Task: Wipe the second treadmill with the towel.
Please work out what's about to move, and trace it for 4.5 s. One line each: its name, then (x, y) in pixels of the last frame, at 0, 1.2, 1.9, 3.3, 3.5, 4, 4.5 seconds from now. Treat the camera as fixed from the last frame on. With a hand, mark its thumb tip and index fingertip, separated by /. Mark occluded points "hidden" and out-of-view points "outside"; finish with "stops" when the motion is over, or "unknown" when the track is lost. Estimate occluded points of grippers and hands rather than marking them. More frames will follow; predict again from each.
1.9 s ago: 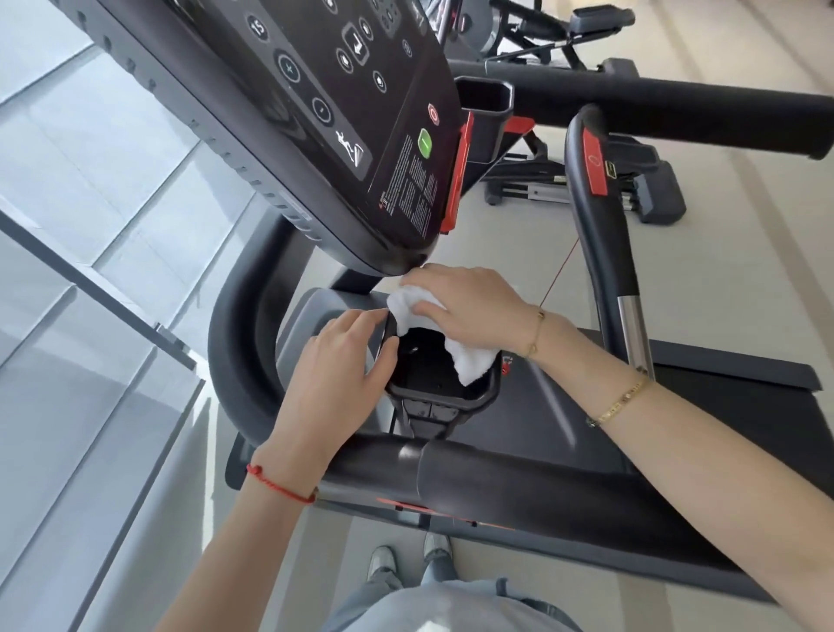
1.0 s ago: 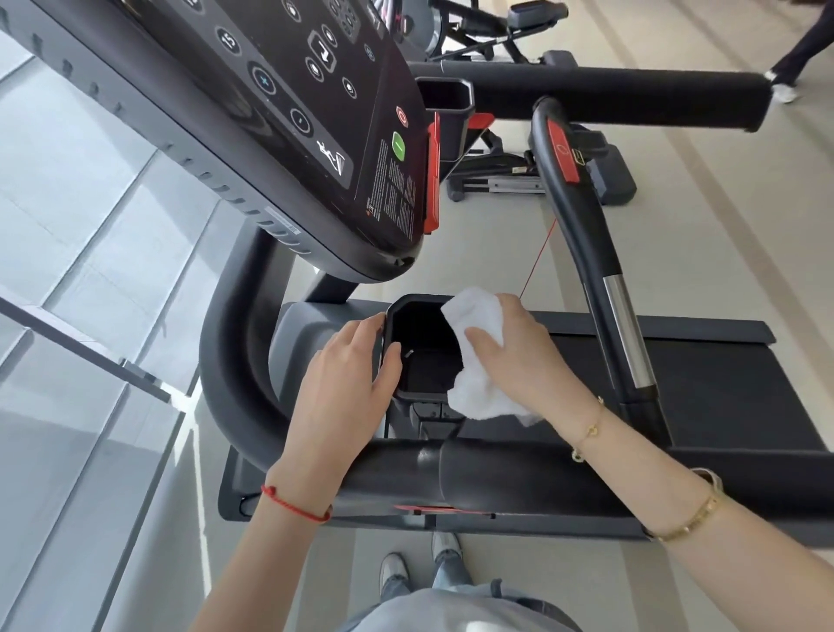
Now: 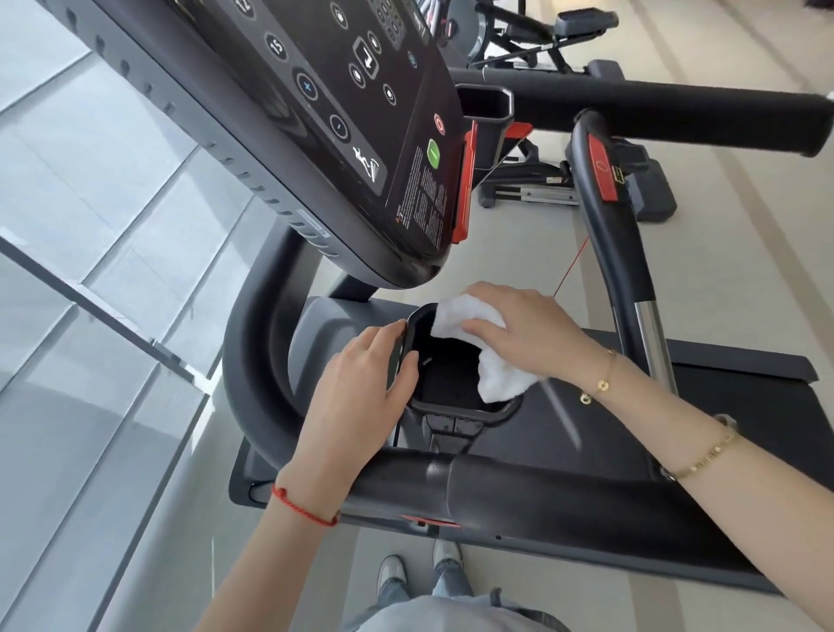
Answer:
white towel: (485, 341) (480, 343) (518, 360) (504, 345) (458, 335) (467, 337) (476, 341)
right hand: (464, 315)/(459, 293) (460, 308)/(452, 285) (512, 320)/(498, 292) (493, 316)/(484, 287) (446, 314)/(436, 278) (451, 315)/(438, 287) (461, 310)/(446, 290)

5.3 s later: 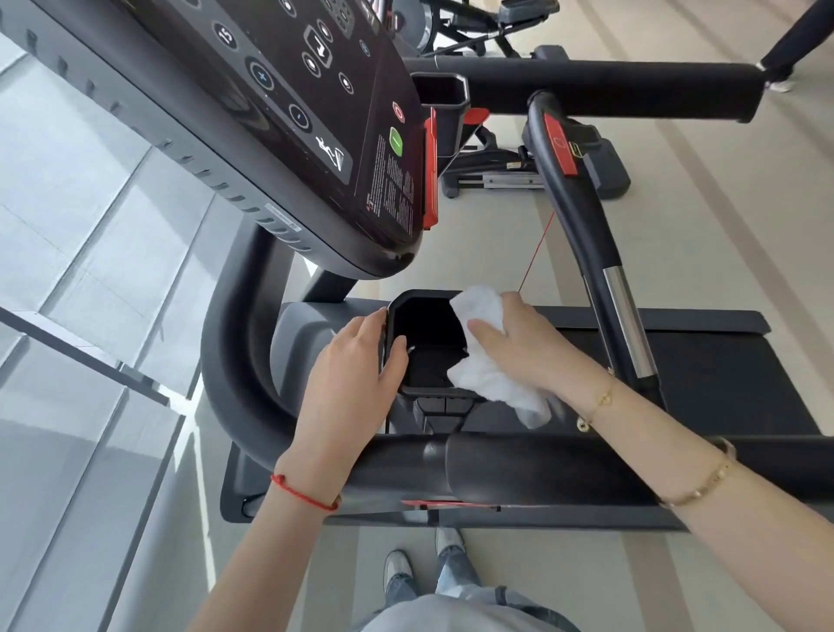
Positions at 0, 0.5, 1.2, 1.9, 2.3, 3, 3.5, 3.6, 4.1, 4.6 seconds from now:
white towel: (490, 354) (480, 330) (451, 322) (515, 366) (479, 383) (498, 386) (476, 317) (468, 315) (441, 319) (479, 335)
left hand: (401, 336)/(390, 307) (401, 335)/(391, 308) (398, 336)/(389, 306) (395, 338)/(384, 309) (380, 337)/(387, 311) (388, 342)/(387, 308) (395, 331)/(384, 302) stops
right hand: (473, 314)/(493, 299) (466, 301)/(465, 268) (431, 304)/(415, 278) (506, 347)/(494, 299) (430, 393)/(442, 388) (483, 371)/(458, 356) (453, 306)/(427, 275) (442, 305)/(418, 278) (419, 302)/(403, 284) (458, 317)/(475, 281)

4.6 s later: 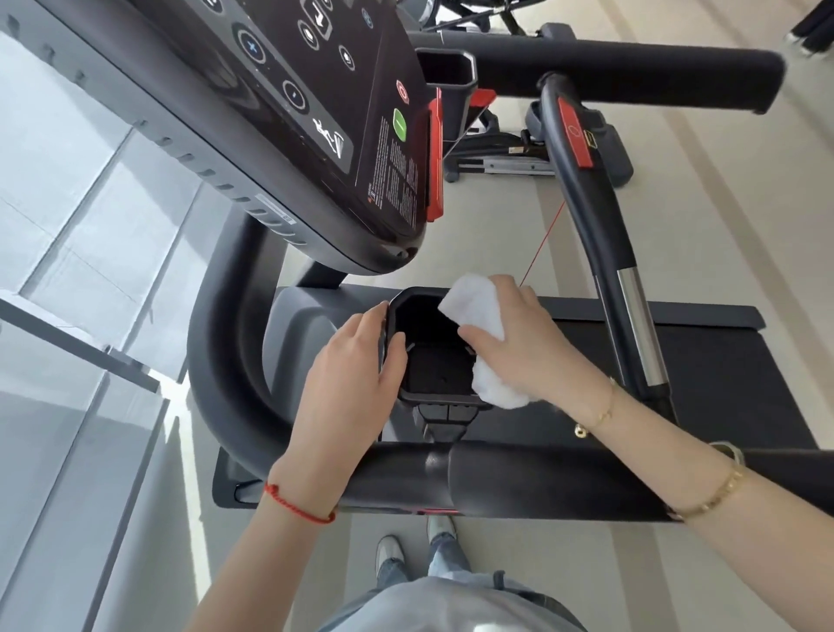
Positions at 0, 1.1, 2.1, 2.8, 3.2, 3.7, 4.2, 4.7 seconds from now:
white towel: (483, 336) (449, 313) (463, 451) (491, 453) (622, 467) (782, 471) outside outside
left hand: (398, 333)/(388, 301) (398, 333)/(390, 302) (377, 412)/(386, 367) (412, 451)/(430, 419) (526, 464)/(539, 436) (686, 475)/(684, 448) (814, 477)/(799, 453) outside
right hand: (462, 317)/(480, 278) (427, 306)/(411, 273) (451, 441)/(431, 381) (463, 480)/(470, 433) (609, 473)/(606, 437) (783, 477)/(762, 448) outside outside

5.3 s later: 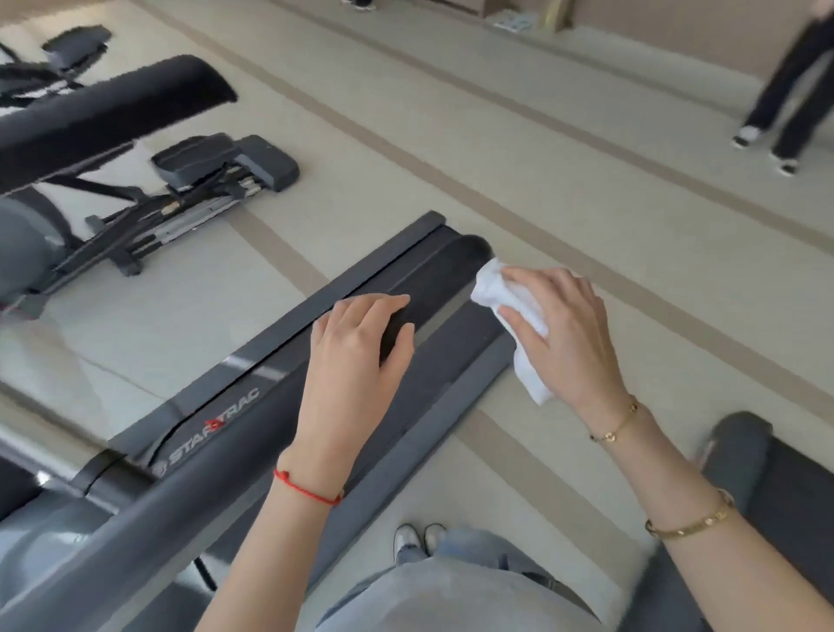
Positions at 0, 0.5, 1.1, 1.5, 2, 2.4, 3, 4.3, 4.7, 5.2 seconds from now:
white towel: (512, 317) (690, 442) outside outside outside outside outside outside outside outside
left hand: (403, 327)/(404, 303) (581, 346)/(592, 325) outside outside outside outside outside outside outside outside
right hand: (510, 304)/(508, 276) (693, 418)/(697, 392) outside outside outside outside outside outside outside outside

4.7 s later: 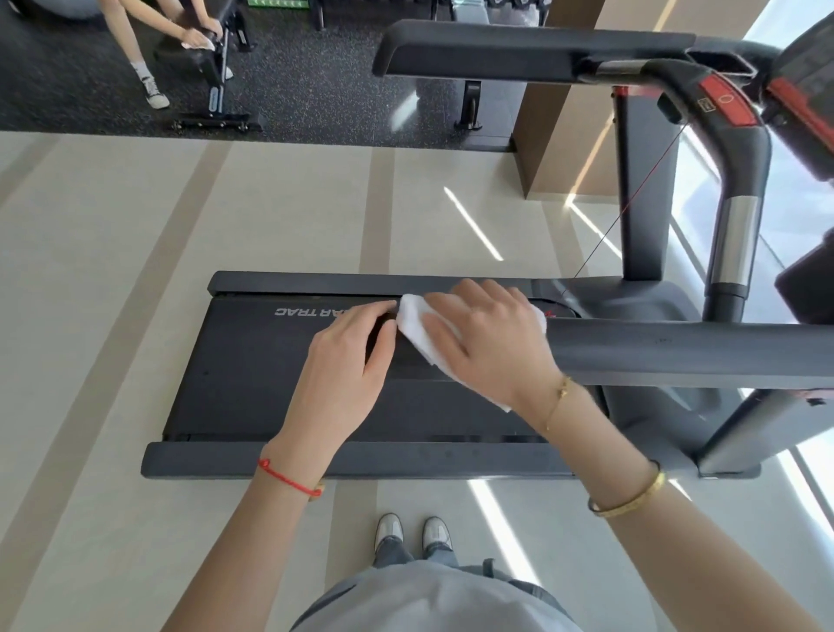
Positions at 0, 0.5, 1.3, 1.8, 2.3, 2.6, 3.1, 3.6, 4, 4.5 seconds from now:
white towel: (450, 335) (445, 333) (452, 334) (468, 334) (446, 334) (491, 332) (682, 341) (722, 348) (718, 346) (706, 344)
left hand: (387, 325)/(398, 308) (384, 326)/(392, 309) (385, 325)/(392, 311) (386, 324)/(393, 309) (385, 325)/(394, 312) (416, 321)/(426, 315) (584, 324)/(581, 326) (638, 326)/(632, 333) (650, 325)/(635, 331) (639, 329)/(633, 332)
right hand: (443, 311)/(448, 322) (439, 310)/(443, 318) (458, 305)/(466, 326) (472, 310)/(470, 316) (446, 312)/(445, 315) (495, 307)/(493, 315) (697, 318)/(684, 330) (732, 343)/(708, 322) (728, 338)/(704, 319) (710, 331)/(690, 320)

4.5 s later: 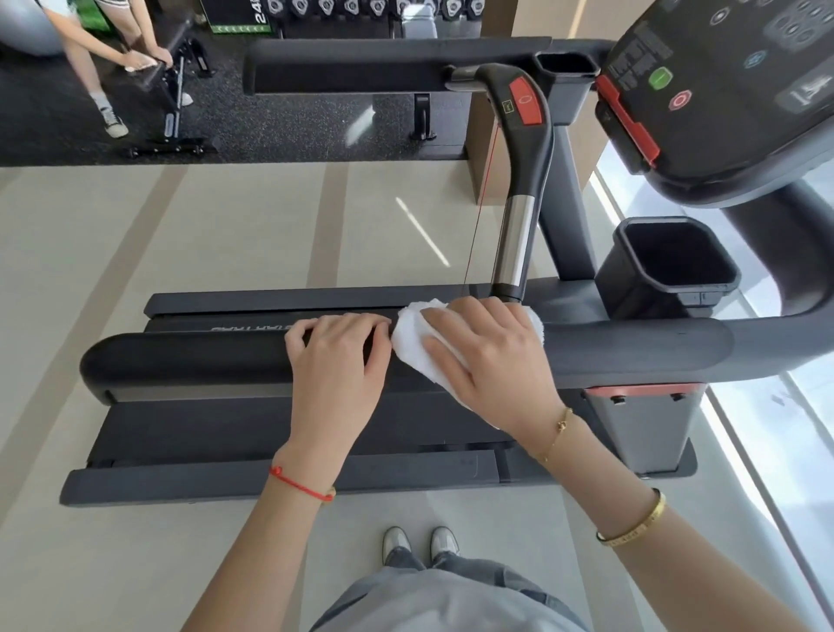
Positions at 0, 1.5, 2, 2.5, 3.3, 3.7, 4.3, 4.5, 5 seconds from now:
white towel: (443, 341) (643, 246) (647, 249) (671, 249) (684, 254) (638, 249) (630, 251) (644, 244) (682, 261)
left hand: (375, 329)/(383, 332) (637, 253)/(608, 242) (640, 258)/(612, 241) (637, 258)/(612, 241) (639, 257)/(615, 242) stops
right hand: (437, 328)/(435, 317) (639, 233)/(616, 209) (642, 236)/(626, 211) (671, 234)/(671, 212) (682, 247)/(693, 241) (634, 236)/(605, 220) (640, 237)/(609, 215) (657, 252)/(648, 210) (671, 228)/(676, 234)

